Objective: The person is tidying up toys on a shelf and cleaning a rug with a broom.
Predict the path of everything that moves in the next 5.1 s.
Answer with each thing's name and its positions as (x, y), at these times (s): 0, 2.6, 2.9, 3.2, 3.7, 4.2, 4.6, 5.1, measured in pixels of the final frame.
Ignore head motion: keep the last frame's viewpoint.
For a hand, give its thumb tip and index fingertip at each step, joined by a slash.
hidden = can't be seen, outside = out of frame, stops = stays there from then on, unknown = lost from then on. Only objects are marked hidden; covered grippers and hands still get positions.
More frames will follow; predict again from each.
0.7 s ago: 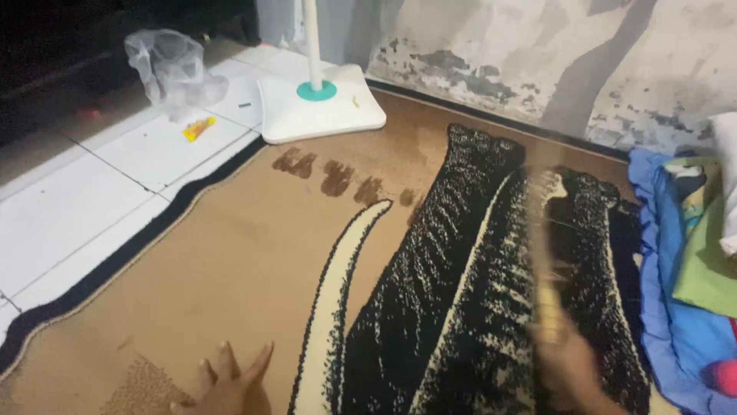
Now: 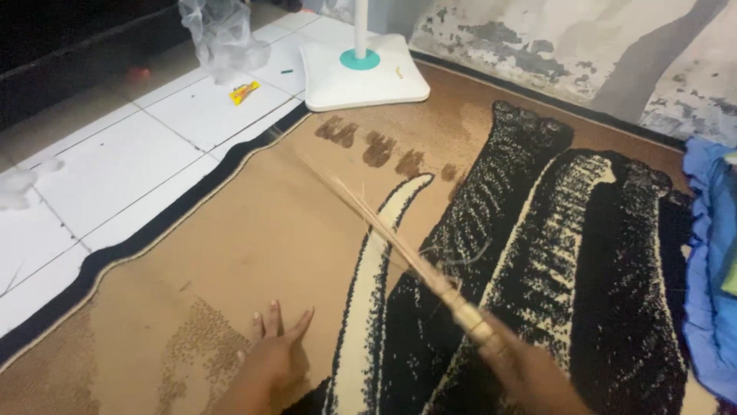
stick broom: (403, 248) hidden outside outside outside outside hidden hidden
left hand: (305, 375)/(312, 313) (204, 282)/(187, 225) (426, 172)/(407, 113) (671, 135)/(612, 100) outside unknown

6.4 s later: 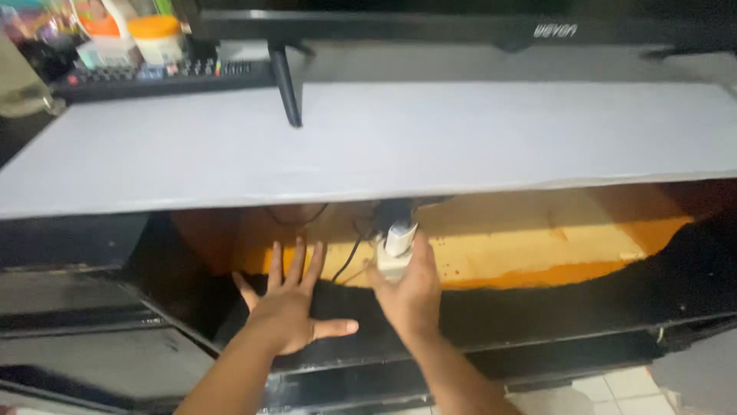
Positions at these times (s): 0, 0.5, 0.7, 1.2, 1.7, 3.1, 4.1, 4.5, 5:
white power strip with plugs: (395, 248) (486, 202) (481, 202) (438, 104) stops
black cabinet door with pale inner panel: (98, 369) (98, 369) (98, 369) (98, 369) (64, 307) outside stops
blue robot mask: hidden hidden hidden hidden hidden (195, 278) (118, 311) (118, 311) (187, 272)
white and green printed packet: hidden hidden hidden hidden hidden (136, 337) (170, 299) (165, 328) (117, 353)
left hand: (358, 339)/(320, 251) (375, 323)/(324, 230) (369, 327)/(320, 232) (224, 300)/(209, 267) (232, 288)/(185, 228) (131, 280)/(101, 283) (186, 330)/(187, 297) (161, 308)/(162, 302) (163, 248)/(155, 226)
right hand: (364, 265)/(406, 231) (485, 218)/(496, 188) (477, 220)/(497, 184) (436, 249)/(457, 207) (269, 279)/(267, 233) (241, 273)/(252, 244) (213, 345)/(208, 331) (190, 331)/(185, 319) (278, 231)/(267, 234)

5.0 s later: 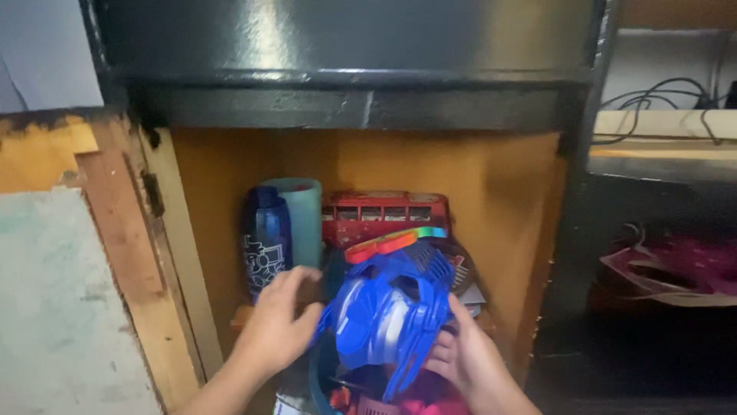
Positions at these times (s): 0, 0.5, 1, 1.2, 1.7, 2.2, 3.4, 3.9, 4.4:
blue robot mask: (386, 314) (452, 324) (459, 373) (442, 371) outside (367, 406) (394, 408) stops
rainbow butterfly pop-it toy: (394, 242) (402, 249) (381, 274) (382, 273) (352, 255) (352, 296) (363, 292) (374, 288) (413, 268)
round gold-rimmed Tango tin lid: (458, 267) (458, 267) (458, 267) (458, 267) (458, 267) (458, 267) (458, 267) (423, 289) (410, 301)
left hand: (316, 306)/(313, 277) (384, 273)/(382, 273) (379, 332)/(372, 282) (364, 297)/(369, 268) (333, 269)/(337, 249) (342, 348)/(313, 276) (362, 368)/(358, 282) (365, 312)/(306, 266) (364, 312)/(309, 269)
right hand: (443, 300)/(417, 311) (463, 300)/(455, 295) (470, 348)/(464, 344) (468, 345)/(460, 344) (433, 383)/(417, 377) (403, 364)/(391, 369) (396, 331)/(386, 273) (394, 296)/(388, 276) (403, 341)/(412, 276)

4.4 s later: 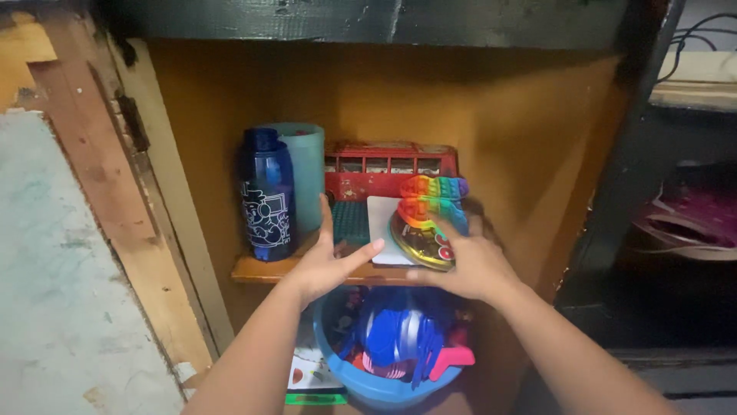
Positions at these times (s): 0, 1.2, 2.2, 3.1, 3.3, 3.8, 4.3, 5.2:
rainbow butterfly pop-it toy: (433, 202) (345, 320) (349, 319) (349, 319) (349, 319) (349, 319) hidden hidden
round gold-rimmed Tango tin lid: (426, 236) (377, 369) (386, 355) stops
round teal plastic lid: hidden (397, 227) (393, 232) (383, 253) (383, 256) (379, 260) (332, 275) (329, 262)
white paper sheet: (386, 231) (386, 231) (394, 238) (388, 258) (388, 262) (385, 268) (343, 285) (341, 254)
green patterned plastic pouch: (412, 256) (412, 256) (454, 225) (452, 265) (448, 265) (454, 281) (430, 290) (428, 300)
teal studded baseplate: (350, 224) (350, 224) (329, 226) (325, 225) (322, 229) (313, 232) (456, 238) (456, 219)
left hand: (380, 246)/(316, 198) (297, 306)/(308, 317) (352, 232)/(317, 224) (345, 234)/(302, 243) (357, 249)/(302, 248) (350, 252)/(279, 249) (295, 266)/(298, 274) (289, 264)/(293, 244)
right hand: (417, 276)/(430, 210) (420, 359)/(367, 351) (426, 237)/(455, 233) (413, 270)/(454, 229) (416, 291)/(444, 247) (457, 254)/(472, 239) (477, 227)/(469, 228) (419, 249)/(427, 239)

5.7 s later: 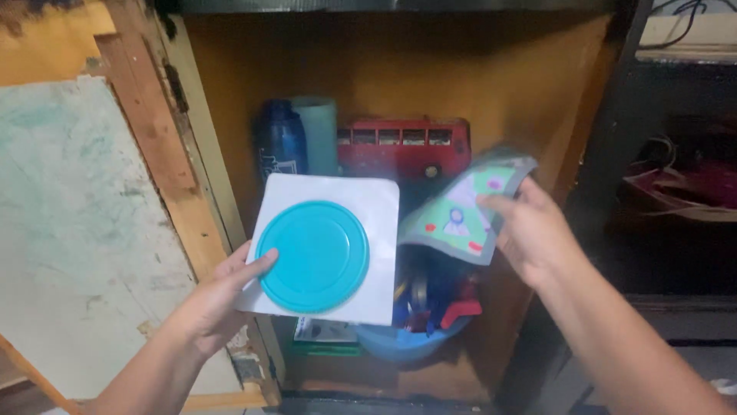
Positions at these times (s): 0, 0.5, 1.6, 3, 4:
round teal plastic lid: (312, 256) (326, 232) (341, 269) (355, 268) (430, 219)
white paper sheet: (326, 248) (339, 217) (363, 253) (421, 214) (387, 226)
green patterned plastic pouch: (466, 210) (460, 211) (395, 241) stops
left hand: (277, 252)/(289, 244) (286, 230)/(295, 223) (298, 256)/(316, 254) (304, 245)/(330, 250) (389, 275)/(359, 227)
right hand: (482, 198)/(481, 177) (447, 208)/(432, 214) (442, 222)/(423, 224) (406, 237)/(394, 248) (453, 225)/(450, 216)

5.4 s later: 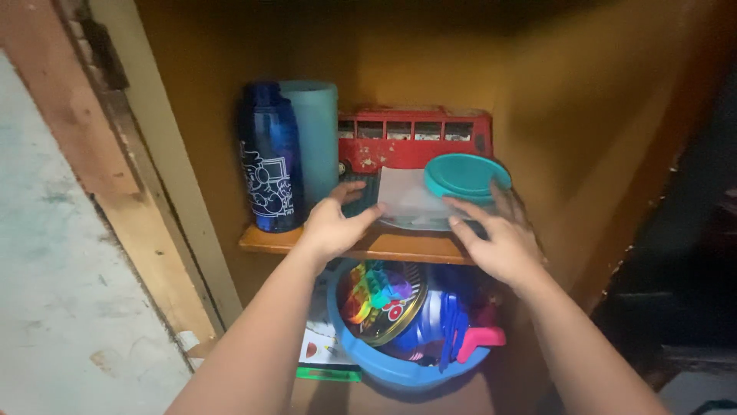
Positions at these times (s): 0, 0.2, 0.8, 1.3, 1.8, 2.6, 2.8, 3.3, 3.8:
rainbow butterfly pop-it toy: (374, 290) (374, 290) (374, 290) (374, 290) (374, 290) (358, 257) (373, 254) (411, 264) (411, 264)
round gold-rimmed Tango tin lid: (386, 303) (386, 303) (386, 303) (386, 303) (386, 303) (391, 281) (423, 285) (501, 133) (474, 160)
round teal plastic lid: (466, 179) (465, 161) (465, 161) (465, 161) (465, 161) (465, 161) (465, 161) (465, 161) hidden
teal studded baseplate: (363, 194) (350, 183) stops
white and green printed packet: (325, 346) (325, 346) (315, 286) (325, 301) (322, 298) (304, 298) (304, 298) (304, 298) hidden
left hand: (383, 211)/(360, 185) (361, 213)/(335, 186) (326, 340)/(323, 309) (332, 355)/(330, 342) (334, 357)/(329, 347) (363, 291)/(382, 253) (371, 275)/(379, 249) (423, 178)/(406, 168) (425, 212)/(406, 155)
right hand: (452, 220)/(446, 198) (450, 227)/(460, 190) (329, 329)/(319, 312) (339, 318)/(345, 297) (333, 349)/(323, 343) (424, 291)/(407, 267) (467, 294)/(458, 270) (538, 165)/(507, 129) (454, 198)/(464, 159)

